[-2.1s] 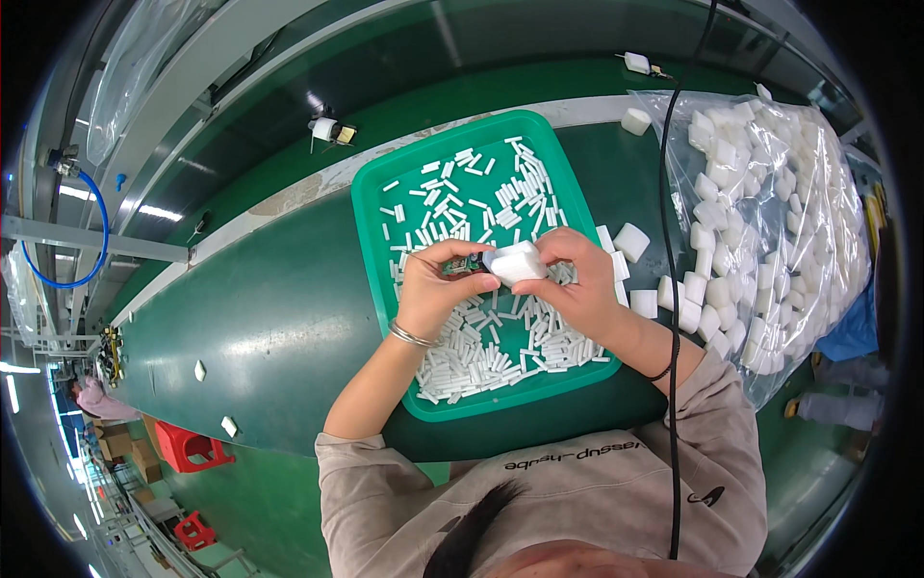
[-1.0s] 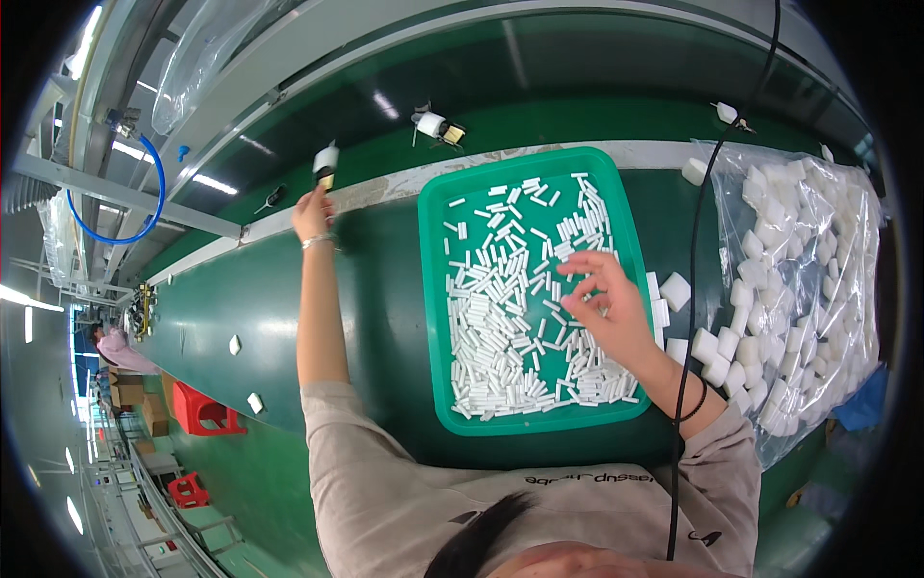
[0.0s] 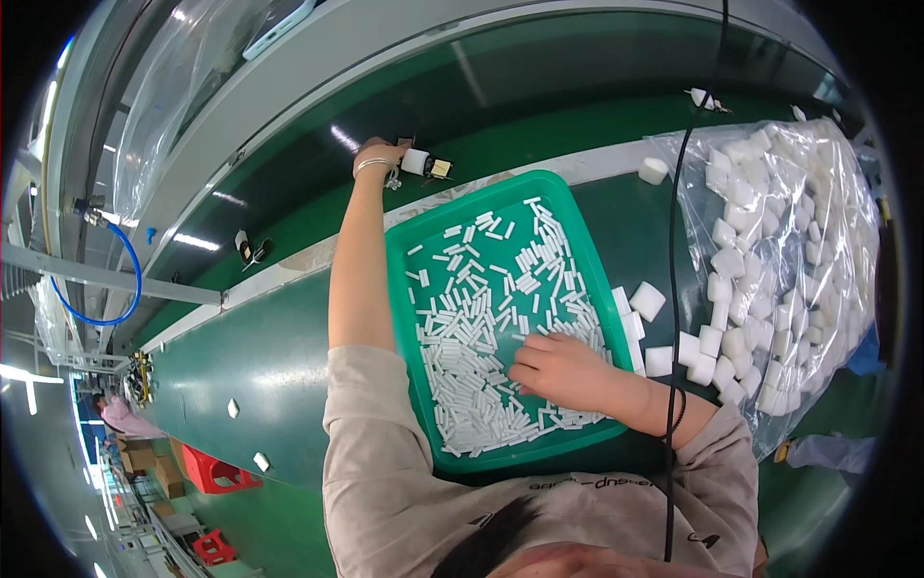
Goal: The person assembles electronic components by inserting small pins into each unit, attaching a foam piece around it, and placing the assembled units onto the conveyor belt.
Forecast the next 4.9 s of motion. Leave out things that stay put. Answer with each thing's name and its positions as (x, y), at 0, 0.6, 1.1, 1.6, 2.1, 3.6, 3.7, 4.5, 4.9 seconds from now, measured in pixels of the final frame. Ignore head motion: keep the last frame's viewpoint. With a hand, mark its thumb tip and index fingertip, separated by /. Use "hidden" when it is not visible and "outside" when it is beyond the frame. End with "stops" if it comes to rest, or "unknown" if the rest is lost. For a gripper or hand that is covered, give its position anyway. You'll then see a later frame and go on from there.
black electronic unit with circuit board: (400, 149) (393, 194) (460, 360) (457, 356) (493, 363) (472, 345) (470, 347) (477, 341) (482, 340)
white foam cylinder: (647, 301) (647, 301) (647, 301) (647, 301) (647, 301) (646, 290) (650, 268) (531, 323) (529, 335)
left hand: (409, 141)/(389, 145) (371, 172)/(374, 163) (468, 310)/(450, 269) (490, 322)/(467, 278) (526, 351)/(506, 316) (485, 308)/(486, 289) (485, 309)/(486, 290) (492, 324)/(476, 300) (504, 328)/(493, 303)
right hand: (531, 385)/(525, 375) (531, 373)/(525, 364) (545, 318)/(548, 294) (541, 337)/(537, 274) (543, 335)/(541, 282) (661, 283)/(651, 263) (659, 264)/(656, 239) (542, 325)/(540, 296) (540, 334)/(546, 288)

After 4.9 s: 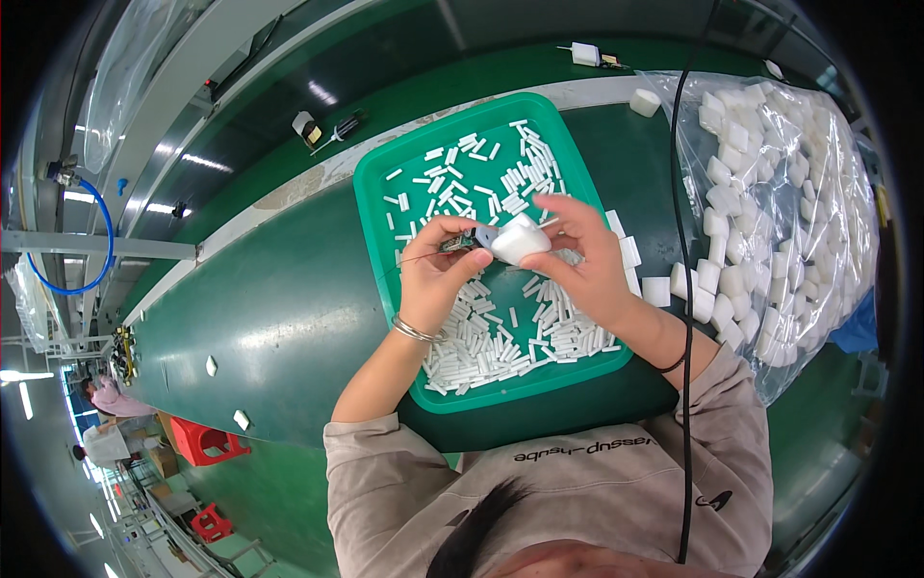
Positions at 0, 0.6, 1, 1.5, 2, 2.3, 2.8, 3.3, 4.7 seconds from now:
black electronic unit with circuit board: (468, 240) (479, 260) (340, 178) (243, 185) stops
white foam cylinder: (520, 241) (525, 250) (347, 149) (245, 168) stops
black electronic unit with circuit board: (345, 127) (345, 127) (345, 127) (345, 127) (345, 127) (431, 75) (385, 155) (417, 227) (468, 249)
small white pin: hidden hidden hidden hidden hidden hidden hidden (535, 222) (508, 254)
left hand: (490, 249)/(477, 223) (510, 268)/(494, 237) (341, 168)/(339, 166) (218, 186)/(226, 203) (278, 143)/(248, 145) (443, 100)/(427, 74) (471, 160)/(450, 121) (450, 231)/(433, 188) (502, 267)/(477, 220)
right hand: (530, 254)/(535, 202) (527, 259)/(554, 234) (519, 263)/(519, 222) (520, 288)/(508, 267) (514, 295)/(509, 275) (519, 291)/(510, 273) (531, 266)/(523, 248) (545, 223)/(554, 197) (532, 262)/(527, 245)

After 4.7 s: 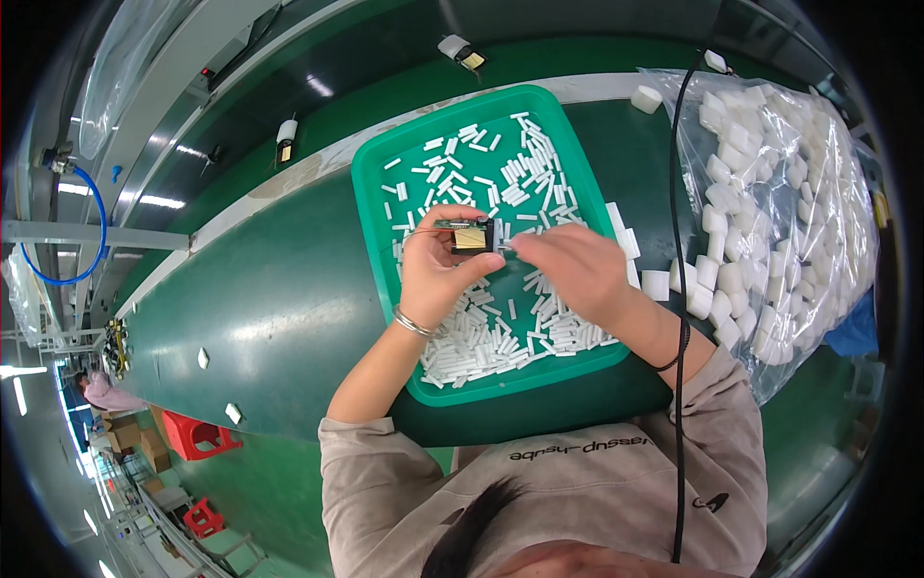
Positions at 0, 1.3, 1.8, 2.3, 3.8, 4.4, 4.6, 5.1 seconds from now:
black electronic unit with circuit board: (471, 236) (458, 225) (439, 211) (448, 220) (271, 172) (215, 180) stops
white foam cylinder: (614, 217) (596, 173) (506, 216) (514, 219) (285, 152) (207, 171) stops
black electronic unit with circuit board: (212, 156) (212, 156) (212, 156) (212, 156) (212, 156) (212, 156) (212, 156) (299, 89)
left hand: (502, 258)/(477, 209) (481, 241)/(458, 206) (463, 230)/(442, 201) (478, 243)/(448, 213) (289, 164)/(289, 163) (255, 137)/(227, 140) (299, 98)/(272, 82) (313, 101)/(298, 104)
right hand: (532, 253)/(528, 235) (594, 187)/(598, 151) (508, 235)/(503, 201) (522, 233)/(520, 199) (520, 228)/(525, 187) (499, 309)/(477, 254) (507, 343)/(467, 304) (501, 302)/(498, 296)

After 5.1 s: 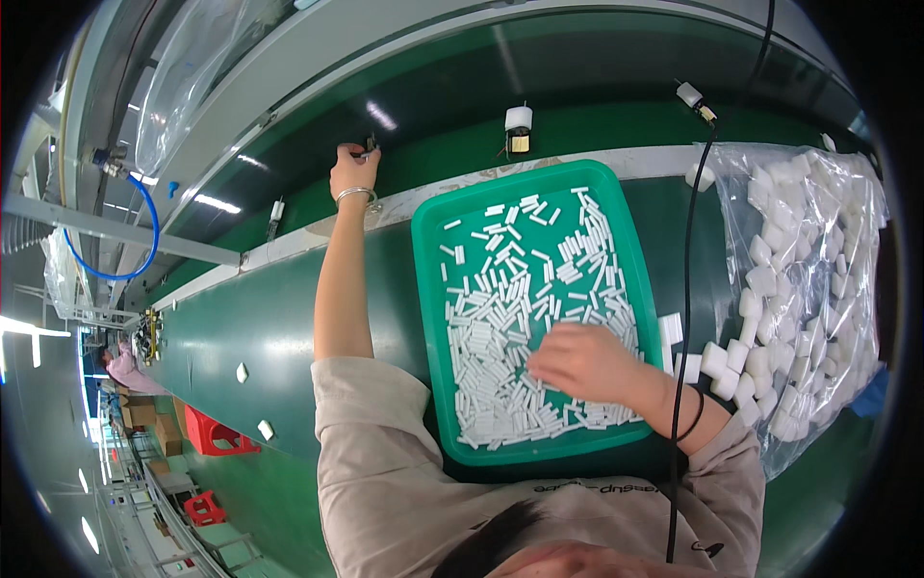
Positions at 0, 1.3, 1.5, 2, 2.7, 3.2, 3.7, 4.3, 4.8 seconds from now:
black electronic unit with circuit board: (367, 147) (504, 267) (526, 279) (510, 316) (499, 288) (499, 288) (509, 312) (524, 317) (529, 325)
white foam cylinder: (670, 329) (670, 329) (670, 329) (670, 329) (670, 329) (669, 270) (562, 306) (568, 314) (574, 316)
small white pin: hidden (561, 299) (569, 291) (552, 320) hidden hidden hidden hidden hidden
left hand: (375, 144)/(360, 144) (522, 290)/(523, 242) (538, 306)/(533, 244) (546, 337)/(528, 298) (524, 294)/(518, 267) (513, 292)/(508, 264) (528, 316)/(511, 290) (542, 324)/(533, 296) (554, 330)/(546, 303)
right hand: (542, 374)/(540, 367) (567, 305)/(564, 293) (576, 295)/(575, 283) (566, 322)/(569, 313) (688, 318)/(680, 295) (663, 278)/(665, 245) (564, 311)/(568, 284) (567, 333)/(589, 291) (569, 332)/(593, 303)

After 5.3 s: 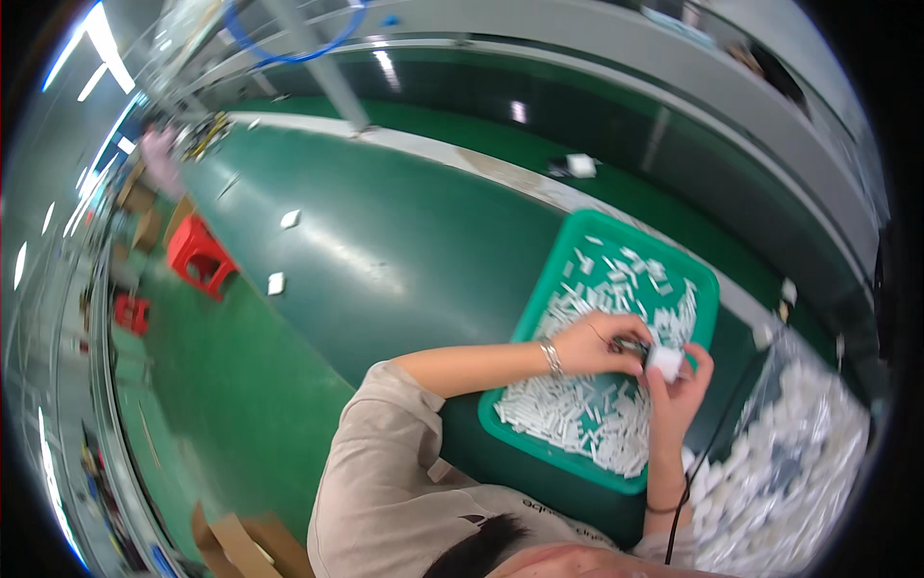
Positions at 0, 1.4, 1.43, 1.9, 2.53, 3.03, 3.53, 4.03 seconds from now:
black electronic unit with circuit board: (631, 347) (437, 110) stops
white foam cylinder: (666, 361) (441, 99) stops
left hand: (633, 365)/(646, 339) (423, 128)/(402, 126) (424, 128)/(404, 126) (457, 191)/(460, 178) (467, 200)/(471, 189) (495, 220)/(500, 214) (500, 228)/(503, 216) (693, 384)/(711, 389)
right hand: (652, 365)/(688, 339) (648, 365)/(662, 341) (648, 366)/(662, 342) (645, 488)/(663, 470) (661, 498)/(720, 501) (671, 436)/(730, 421) (743, 485)/(772, 504) (695, 574)/(699, 559)

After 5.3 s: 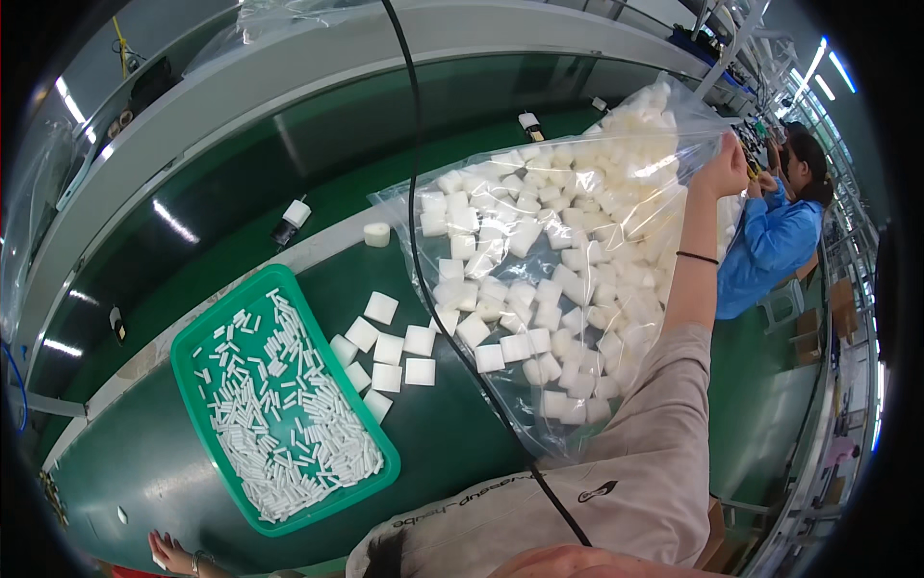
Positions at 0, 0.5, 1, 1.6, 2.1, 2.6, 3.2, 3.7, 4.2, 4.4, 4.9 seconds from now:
clear plastic bag of foam pieces: (577, 253) (561, 254) (552, 267) (560, 259) (579, 239) (580, 233) (563, 244) (571, 244) stops
bunch of white foam cylinders: hidden hidden hidden hidden hidden (563, 262) (493, 317) (447, 367) (414, 363) (398, 346) (403, 341)
left hand: (153, 532)/(148, 527) (151, 526)/(147, 521) (141, 434)/(136, 425) (176, 420)/(176, 411) (184, 417)/(184, 410) unknown
right hand: (732, 131)/(731, 127) (737, 101)/(736, 98) (612, 311)/(623, 266) (495, 341)/(520, 323) (586, 187)/(628, 164) (597, 193)/(612, 180) (523, 258)/(524, 238) (497, 369)/(500, 340) (421, 436)/(416, 384) (404, 420)/(394, 370) (339, 456)/(303, 446)

